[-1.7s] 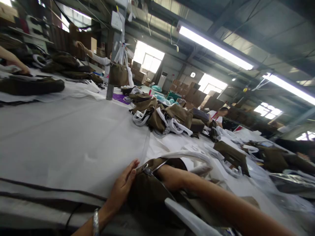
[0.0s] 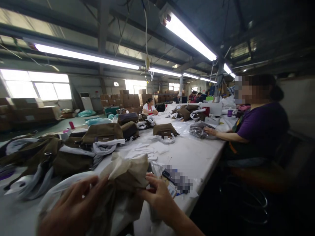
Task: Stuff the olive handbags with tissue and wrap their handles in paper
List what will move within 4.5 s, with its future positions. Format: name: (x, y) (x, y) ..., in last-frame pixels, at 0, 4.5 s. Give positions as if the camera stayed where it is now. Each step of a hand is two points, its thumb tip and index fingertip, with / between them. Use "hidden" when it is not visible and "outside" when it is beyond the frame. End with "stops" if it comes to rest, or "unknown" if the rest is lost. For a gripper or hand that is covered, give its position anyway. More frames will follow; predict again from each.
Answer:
olive handbag with white-wrapped handles: (86, 220) outside
crumpled off-white tissue sheet: (123, 187) outside
left hand: (96, 194)/(108, 177) outside
right hand: (135, 193)/(135, 185) (65, 220)/(70, 223)

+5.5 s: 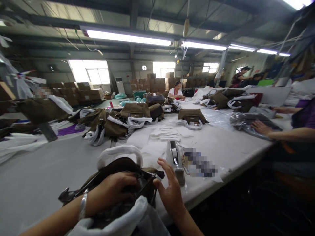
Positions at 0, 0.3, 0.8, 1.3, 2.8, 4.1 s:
olive handbag with white-wrapped handles: (116, 200) (116, 192) (125, 163) (122, 165) (131, 189) (128, 196)
left hand: (132, 189)/(139, 190) (146, 180)/(156, 178) unknown
right hand: (155, 178)/(157, 165) (162, 174)/(156, 178) (163, 167)/(159, 176) (160, 165)/(159, 174) (170, 150)/(170, 156) (150, 169)/(147, 168)

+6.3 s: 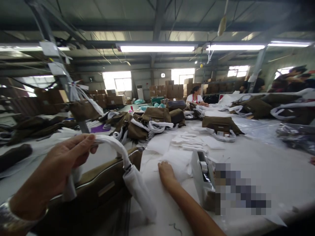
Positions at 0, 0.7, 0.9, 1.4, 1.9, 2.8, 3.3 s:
olive handbag with white-wrapped handles: (98, 197) (161, 195) (164, 203) (156, 221) (155, 226) (156, 235) outside
white serrated paper strip: (170, 159) (204, 172) (183, 178) (174, 198) (173, 187) (186, 194) (164, 165)
left hand: (97, 133)/(98, 142) (162, 144)/(152, 134) (174, 155)/(161, 138) (171, 174)/(159, 141) (165, 169)/(156, 142) (165, 164)/(162, 156) (158, 164)/(159, 154)
right hand: (155, 169)/(157, 167) (225, 183)/(216, 185) (210, 213)/(203, 217) (204, 195)/(190, 177) (180, 198)/(174, 205) (179, 201)/(173, 187) (168, 169)/(164, 175)

